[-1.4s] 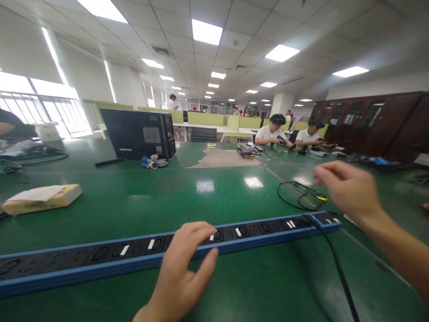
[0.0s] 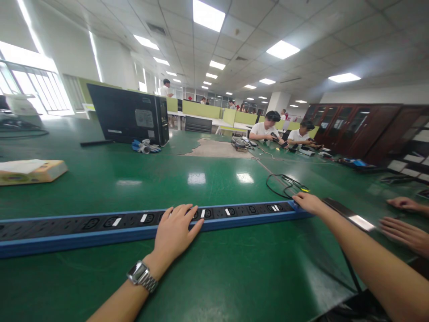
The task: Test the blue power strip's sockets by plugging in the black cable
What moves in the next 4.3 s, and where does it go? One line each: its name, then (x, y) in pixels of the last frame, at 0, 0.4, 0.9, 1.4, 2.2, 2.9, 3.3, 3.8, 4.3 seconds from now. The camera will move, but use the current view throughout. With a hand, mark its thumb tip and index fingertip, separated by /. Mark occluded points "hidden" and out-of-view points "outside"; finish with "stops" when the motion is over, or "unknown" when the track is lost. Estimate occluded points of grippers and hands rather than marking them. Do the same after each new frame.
black power cable with plug: (348, 263) (349, 267) (348, 264) (341, 258) (330, 248) (328, 249) (325, 248) (324, 248) hidden
right hand: (291, 198)/(295, 200) (293, 201)/(296, 201) (292, 201)/(297, 201) (288, 199)/(295, 202) (280, 194)/(288, 203) (281, 199)/(288, 202) stops

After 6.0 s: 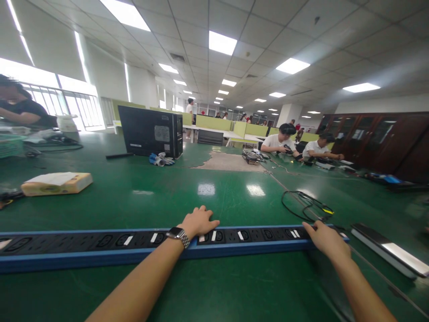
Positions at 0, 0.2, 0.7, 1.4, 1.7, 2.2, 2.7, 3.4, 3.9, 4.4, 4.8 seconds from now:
black power cable with plug: hidden hidden hidden hidden hidden (363, 264) (319, 272) (313, 275) stops
left hand: (220, 221)/(213, 221) (220, 220)/(212, 220) (221, 251)/(219, 227) (223, 246)/(219, 227) stops
right hand: (306, 221)/(312, 230) (306, 221)/(312, 230) (306, 221)/(312, 230) (306, 222)/(312, 231) (308, 224)/(312, 231) (318, 206)/(320, 212) (280, 221)/(286, 232) (277, 226)/(284, 232) stops

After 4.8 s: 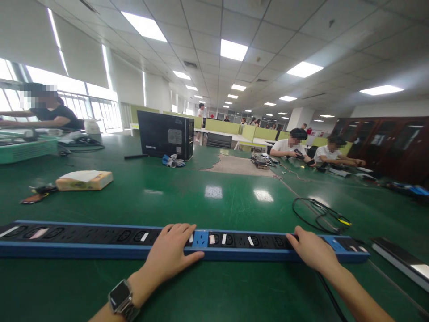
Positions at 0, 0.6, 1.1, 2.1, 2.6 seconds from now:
black power cable with plug: (328, 292) (330, 287) (309, 278) (265, 276) (260, 281)
right hand: (290, 233)/(297, 242) (293, 234)/(300, 243) (275, 224)/(282, 234) (246, 228)/(247, 234) (244, 231)/(246, 234)

